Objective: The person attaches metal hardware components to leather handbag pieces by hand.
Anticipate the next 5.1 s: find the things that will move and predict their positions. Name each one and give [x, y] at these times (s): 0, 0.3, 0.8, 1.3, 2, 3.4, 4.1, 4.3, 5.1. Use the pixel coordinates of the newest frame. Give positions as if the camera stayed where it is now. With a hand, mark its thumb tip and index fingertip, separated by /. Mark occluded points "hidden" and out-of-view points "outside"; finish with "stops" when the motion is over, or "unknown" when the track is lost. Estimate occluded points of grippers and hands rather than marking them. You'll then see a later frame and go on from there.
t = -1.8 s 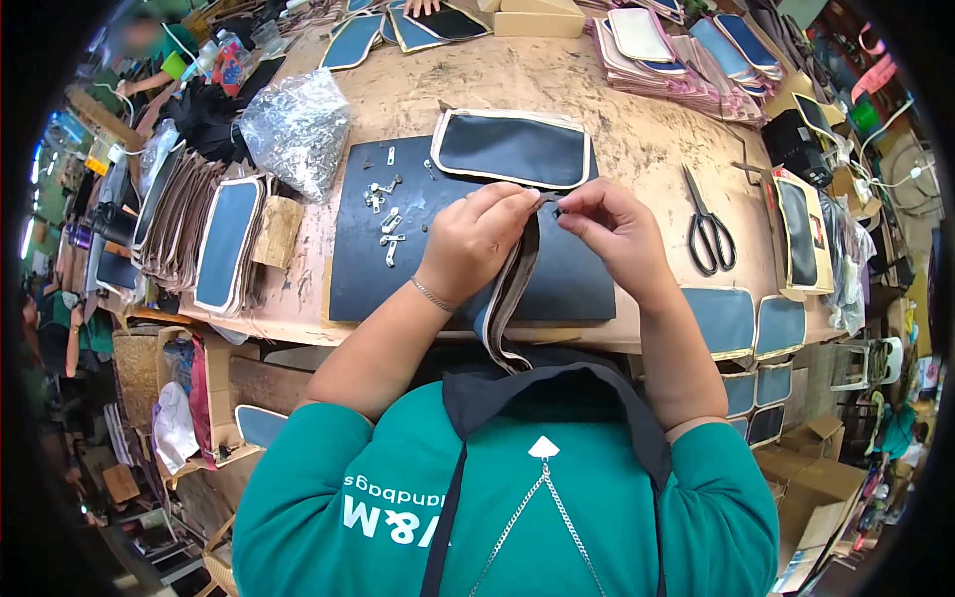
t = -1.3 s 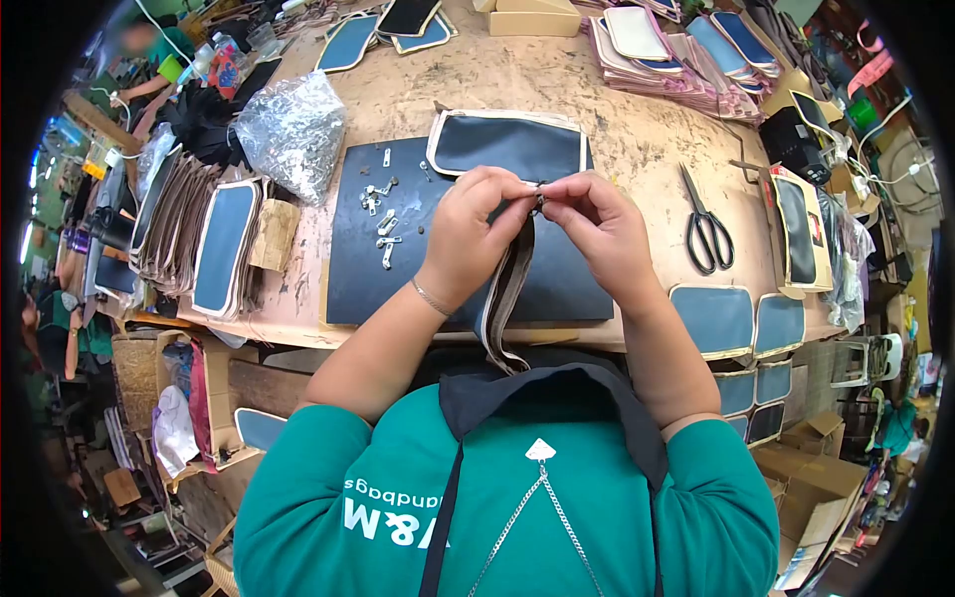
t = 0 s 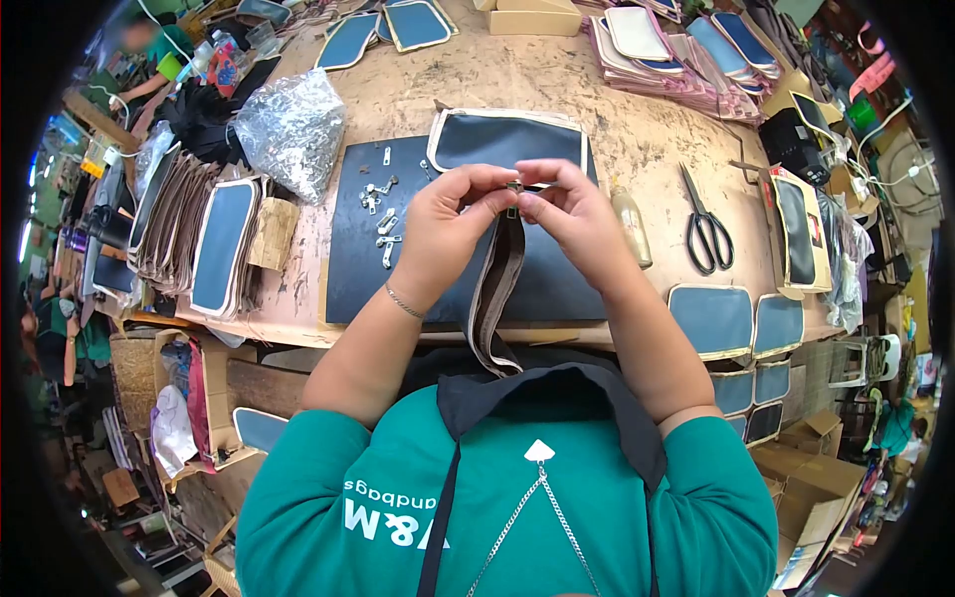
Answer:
blue leather zip pouch: [495, 284] [488, 282] [487, 288] [489, 282] [486, 286] [470, 287] [453, 292] [448, 290] [464, 296]
metal zipper slider: [513, 191] [494, 190] [498, 191] [495, 180] [486, 188] [463, 192] hidden hidden hidden
left hand: [505, 198]/[508, 179] [483, 192]/[486, 173] [485, 201]/[488, 185] [488, 195]/[485, 168] [487, 199]/[466, 185] [446, 194]/[461, 175] [423, 197]/[422, 190] [418, 193]/[418, 188] [437, 196]/[436, 194]
right hand: [522, 195]/[520, 188] [509, 192]/[506, 195] [505, 204]/[510, 197] [505, 194]/[514, 175] [511, 204]/[507, 192] [461, 208]/[455, 184] [420, 204]/[421, 186] [416, 206]/[415, 191] [448, 217]/[450, 207]

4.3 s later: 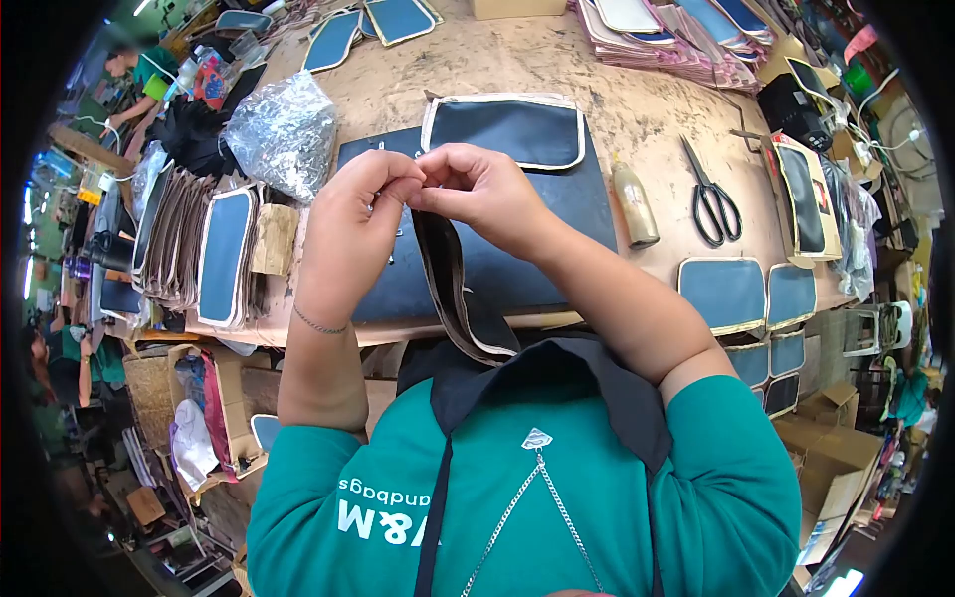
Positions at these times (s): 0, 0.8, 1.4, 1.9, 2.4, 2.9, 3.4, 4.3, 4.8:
blue leather zip pouch: [451, 281] [467, 285] [455, 282] [461, 282] [456, 287] [496, 271] [533, 264] [525, 300] [475, 211]
left hand: [412, 184]/[411, 179] [432, 186]/[430, 184] [421, 185]/[424, 176] [420, 193]/[419, 186] [420, 179]/[424, 178] [415, 162]/[416, 153] [446, 182]/[459, 188] [482, 228]/[472, 226] [353, 130]/[360, 131]
right hand: [411, 198]/[409, 183] [445, 206]/[447, 196] [439, 188]/[431, 171] [428, 199]/[424, 188] [445, 222]/[443, 197] [470, 207]/[465, 192] [495, 218]/[502, 208] [492, 263]/[499, 258] [557, 201]/[566, 205]

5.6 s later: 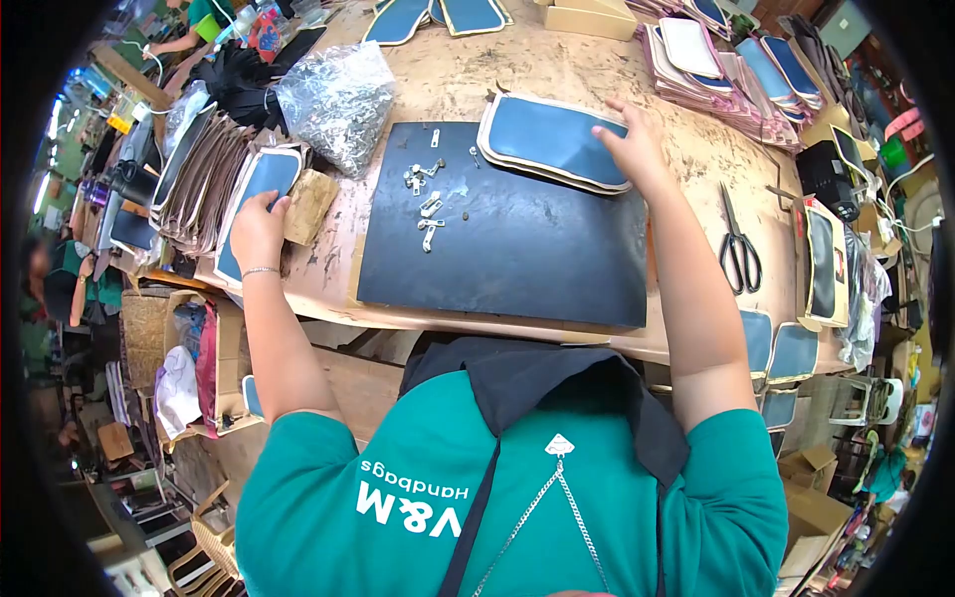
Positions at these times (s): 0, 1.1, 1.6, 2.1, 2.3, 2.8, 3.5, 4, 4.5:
blue leather zip pouch: [264, 194] [500, 195] [573, 266] [558, 262] [556, 259] [562, 269] [556, 287] [514, 241] [526, 296]
left hand: [282, 199]/[271, 194] [418, 169]/[419, 164] [574, 158]/[584, 135] [525, 149]/[525, 127] [512, 155]/[511, 138] [511, 152]/[510, 150] [498, 157]/[501, 160] [469, 117]/[474, 129] [578, 221]/[575, 203]
right hand: [596, 131]/[608, 100] [549, 239]/[556, 167] [563, 241]/[568, 184] [533, 148]/[526, 147] [523, 146]/[519, 154] [526, 147]/[531, 152] [514, 185]/[517, 177] [512, 260]/[536, 250] [524, 353]/[555, 319]

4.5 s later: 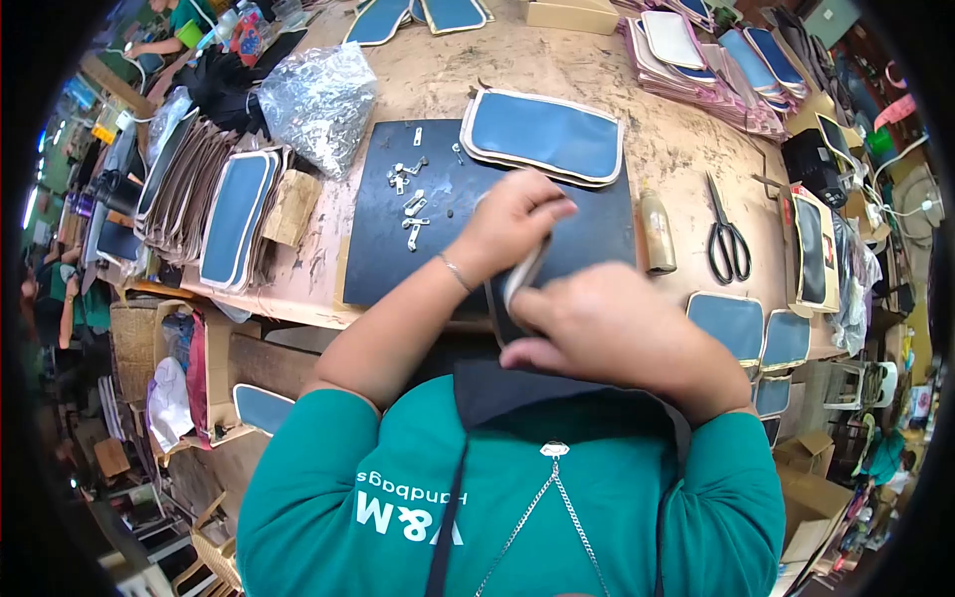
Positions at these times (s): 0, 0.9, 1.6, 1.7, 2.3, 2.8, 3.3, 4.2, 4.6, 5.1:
blue leather zip pouch: [515, 291] [533, 315] [527, 265] stops
metal zipper slider: hidden hidden [594, 155] [592, 153] [561, 149] [560, 160] [563, 162] [557, 159] [555, 156] [542, 165]
left hand: [564, 214]/[561, 196] [574, 247]/[573, 232] [543, 146]/[542, 136] [541, 147]/[540, 137] [549, 156]/[547, 143] [541, 156]/[533, 138] [550, 162]/[529, 148] [544, 166]/[527, 154] [538, 169]/[548, 151] [528, 165]/[536, 149]
right hand: [514, 349]/[545, 313] [423, 211]/[420, 208] [589, 160]/[594, 148] [587, 161]/[596, 151] [565, 159]/[578, 149] [569, 158]/[582, 153] [574, 168]/[573, 156] [572, 164]/[572, 154] [563, 159]/[562, 151] [553, 169]/[557, 166]

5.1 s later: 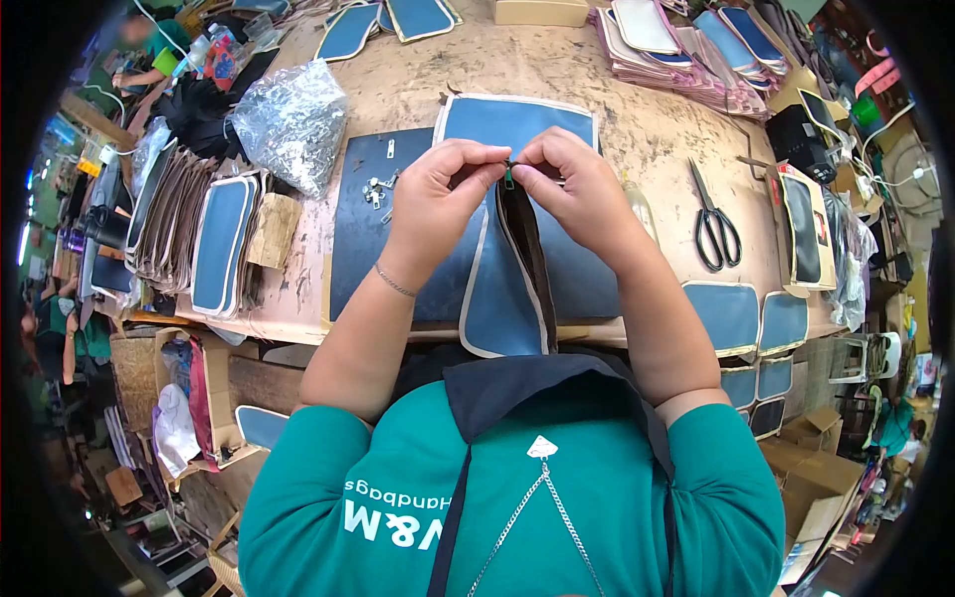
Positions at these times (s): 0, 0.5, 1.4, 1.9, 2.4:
left hand: [495, 171]/[502, 154] [505, 170]/[494, 155] [501, 171]/[473, 175] [503, 177]/[487, 158] [505, 186]/[505, 165]
right hand: [520, 173]/[525, 169] [526, 165]/[535, 154] [530, 176]/[516, 159] [528, 173]/[530, 153] [523, 188]/[549, 180]

